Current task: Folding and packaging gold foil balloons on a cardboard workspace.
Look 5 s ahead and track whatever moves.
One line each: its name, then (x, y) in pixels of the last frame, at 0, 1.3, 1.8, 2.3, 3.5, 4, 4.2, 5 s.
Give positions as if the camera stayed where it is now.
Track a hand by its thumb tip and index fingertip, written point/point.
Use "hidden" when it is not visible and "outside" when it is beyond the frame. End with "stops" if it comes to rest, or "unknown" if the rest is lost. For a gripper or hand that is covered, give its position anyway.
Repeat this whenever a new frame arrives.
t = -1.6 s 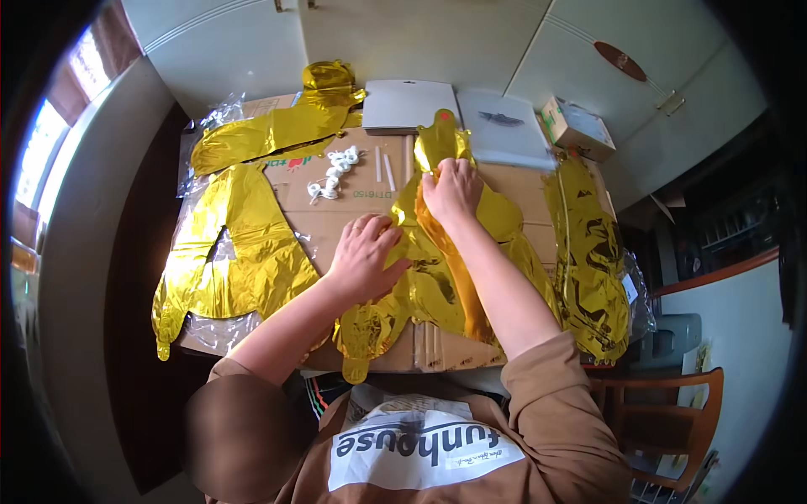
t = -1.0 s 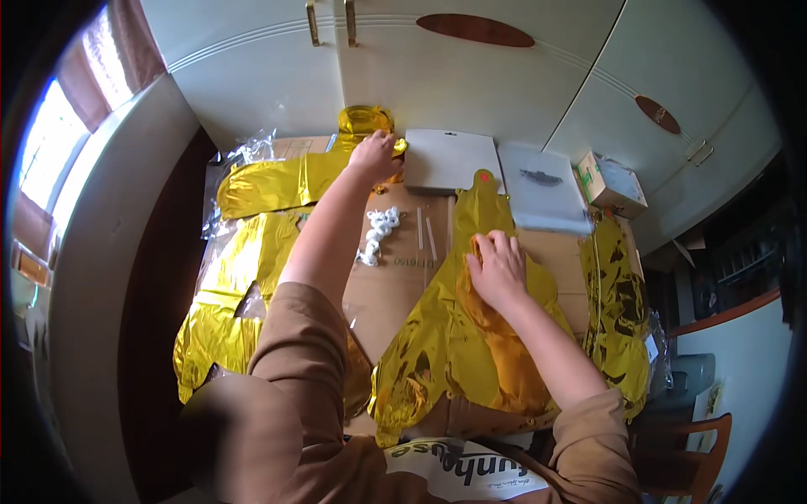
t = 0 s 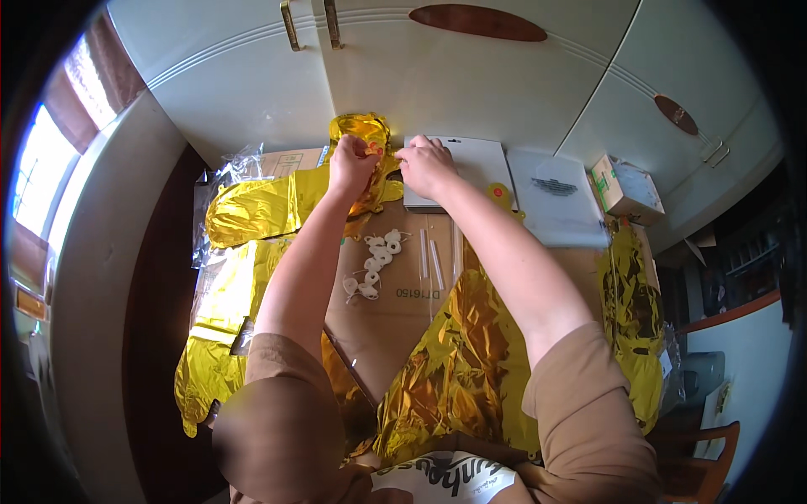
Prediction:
gold foil letter balloon (curved, R-like): (300, 195) (242, 148) (91, 189) (679, 457) (522, 369) (512, 379) (513, 384) (522, 395)
left hand: (379, 154)/(361, 145) (217, 106)/(222, 102) unknown
right hand: (406, 165)/(397, 159) (380, 182)/(388, 173) (303, 125)/(323, 25) (703, 305)/(693, 244) (518, 426)/(520, 421) (518, 425)/(519, 419) (520, 431)/(519, 420) (554, 427)/(590, 408)

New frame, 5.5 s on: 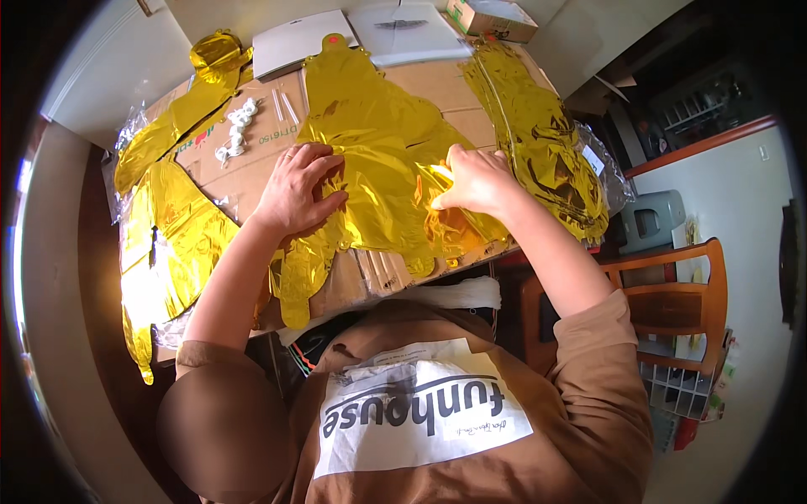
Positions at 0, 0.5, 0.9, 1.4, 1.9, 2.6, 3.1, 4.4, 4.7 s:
gold foil letter balloon (curved, R-like): (376, 157) (372, 159) (374, 158) (378, 159) (383, 170) (387, 175) (388, 175) (397, 169) (397, 169)
left hand: (339, 194)/(339, 158) (337, 194)/(338, 157) (337, 195)/(338, 154) (331, 212)/(322, 179) (338, 224)/(325, 189) (343, 223)/(333, 189) (345, 221)/(336, 188) (377, 224)/(389, 190) (366, 223)/(389, 190)
right hand: (442, 204)/(457, 169) (465, 197)/(449, 175) (461, 218)/(463, 203) (488, 207)/(492, 194) (499, 222)/(503, 210) (495, 226)/(497, 216) (496, 227)/(498, 217) (446, 281)/(457, 224) (467, 225)/(463, 200)

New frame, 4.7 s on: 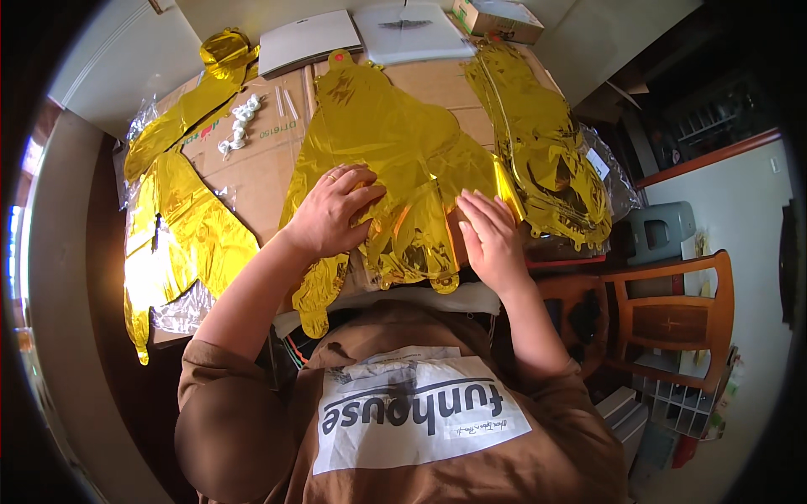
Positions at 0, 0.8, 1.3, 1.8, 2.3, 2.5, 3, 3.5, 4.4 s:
gold foil letter balloon (curved, R-like): (391, 166) (393, 169) (386, 151) (390, 157) (385, 152) (386, 151) (377, 151) (372, 151) (380, 164)
left hand: (359, 219)/(383, 188) (358, 211)/(383, 188) (422, 208)/(439, 186) (417, 210)/(434, 185) (420, 206)/(431, 188) (420, 206)/(432, 188) (418, 210)/(432, 190) (420, 211)/(432, 191) (355, 179)/(353, 150)
right hand: (460, 225)/(457, 199) (436, 234)/(431, 202) (438, 234)/(431, 201) (469, 282)/(454, 249) (448, 264)/(437, 244) (465, 294)/(456, 282) (436, 131)/(451, 125) (429, 125)/(420, 103) (419, 147)/(407, 131)

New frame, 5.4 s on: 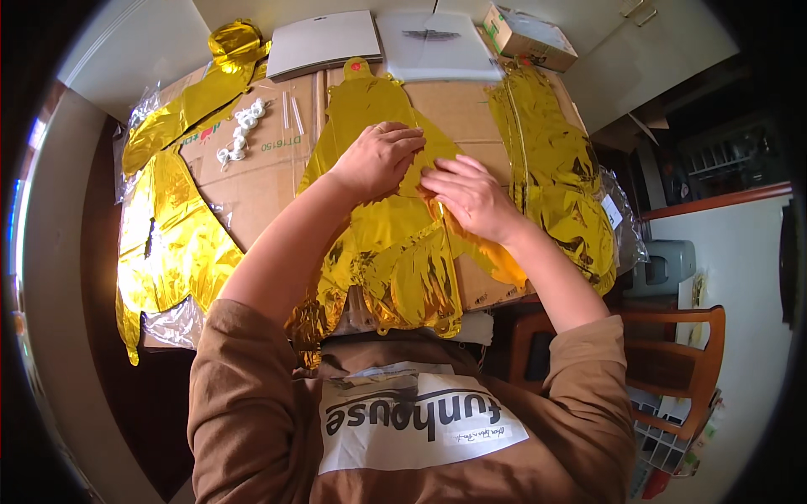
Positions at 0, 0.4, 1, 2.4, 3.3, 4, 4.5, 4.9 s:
gold foil letter balloon (curved, R-like): (393, 208) (395, 208) (392, 207) (382, 205) (385, 206) (367, 151) stops
gold foil letter A balloon: (340, 258) (340, 258) (340, 258) (340, 258) (340, 258) (378, 205) (381, 207) (386, 203)
right hand: (442, 195)/(426, 177) (458, 213)/(435, 193) (434, 198)/(428, 180) (429, 199)/(424, 179) (427, 198)/(421, 179) (501, 254)/(508, 242) (502, 253)/(521, 241) (491, 254)/(502, 254)

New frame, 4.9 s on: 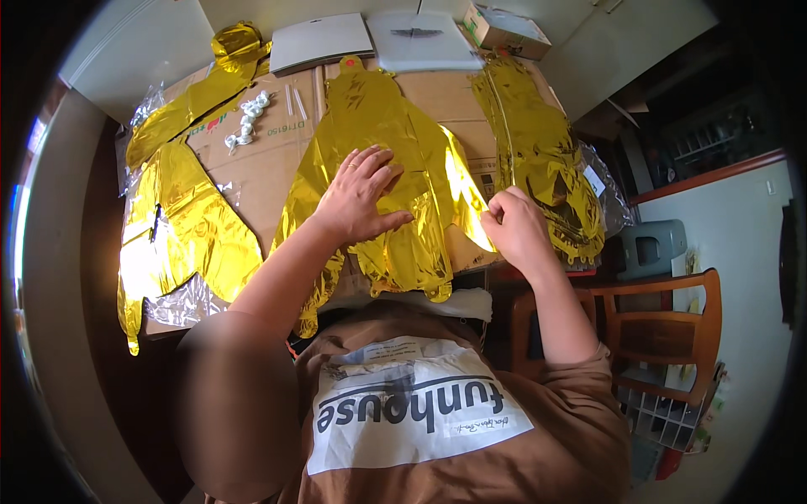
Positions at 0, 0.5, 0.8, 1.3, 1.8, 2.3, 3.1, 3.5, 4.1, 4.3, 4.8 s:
gold foil letter A balloon: (385, 176) (370, 181) (369, 181) (369, 180) (369, 180) (369, 183) (374, 181) (374, 185) stops
left hand: (404, 213)/(398, 164) (377, 201)/(392, 166) (384, 214)/(389, 167) (375, 202)/(390, 166) (370, 207)/(388, 166) (370, 205)/(390, 164) (368, 199)/(387, 165) (368, 201)/(386, 164) (371, 208)/(385, 165) stops
right hand: (484, 216)/(494, 215) (460, 172)/(456, 153) (426, 183)/(416, 161) (419, 164)/(413, 137) (420, 176)/(416, 146) (426, 188)/(418, 158) (436, 212)/(424, 179) (438, 202)/(425, 175) (445, 229)/(434, 201) (446, 226)/(432, 199) (429, 259)/(416, 218)

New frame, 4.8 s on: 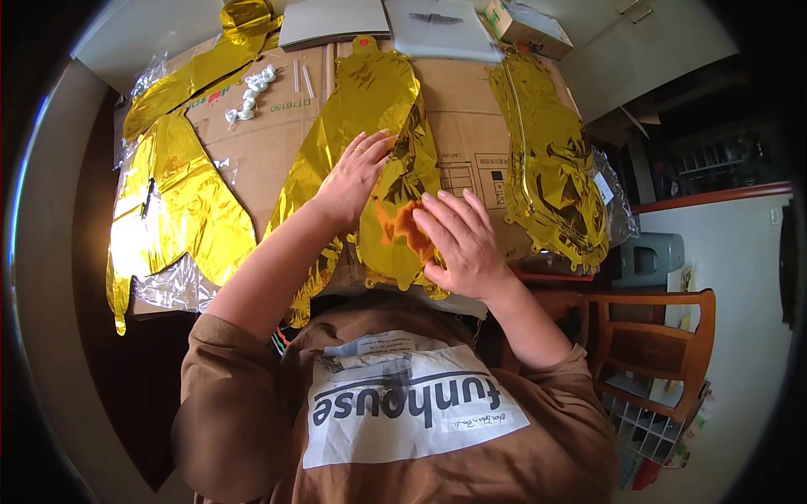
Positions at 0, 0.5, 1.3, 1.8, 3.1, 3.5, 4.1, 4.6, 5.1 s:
left hand: (372, 202)/(394, 150) (412, 204)/(407, 151) (411, 203)/(408, 150) (411, 204)/(408, 151) (387, 192)/(400, 146) (411, 139)/(420, 124) (417, 114)/(419, 97) (428, 150)/(433, 124) (433, 153)/(430, 122)
right hand: (431, 254)/(422, 211) (471, 208)/(473, 197) (451, 215)/(456, 197) (441, 214)/(449, 184) (440, 204)/(435, 176) (440, 205)/(436, 177) (437, 208)/(433, 179) (437, 209)/(434, 180) (458, 266)/(449, 245)

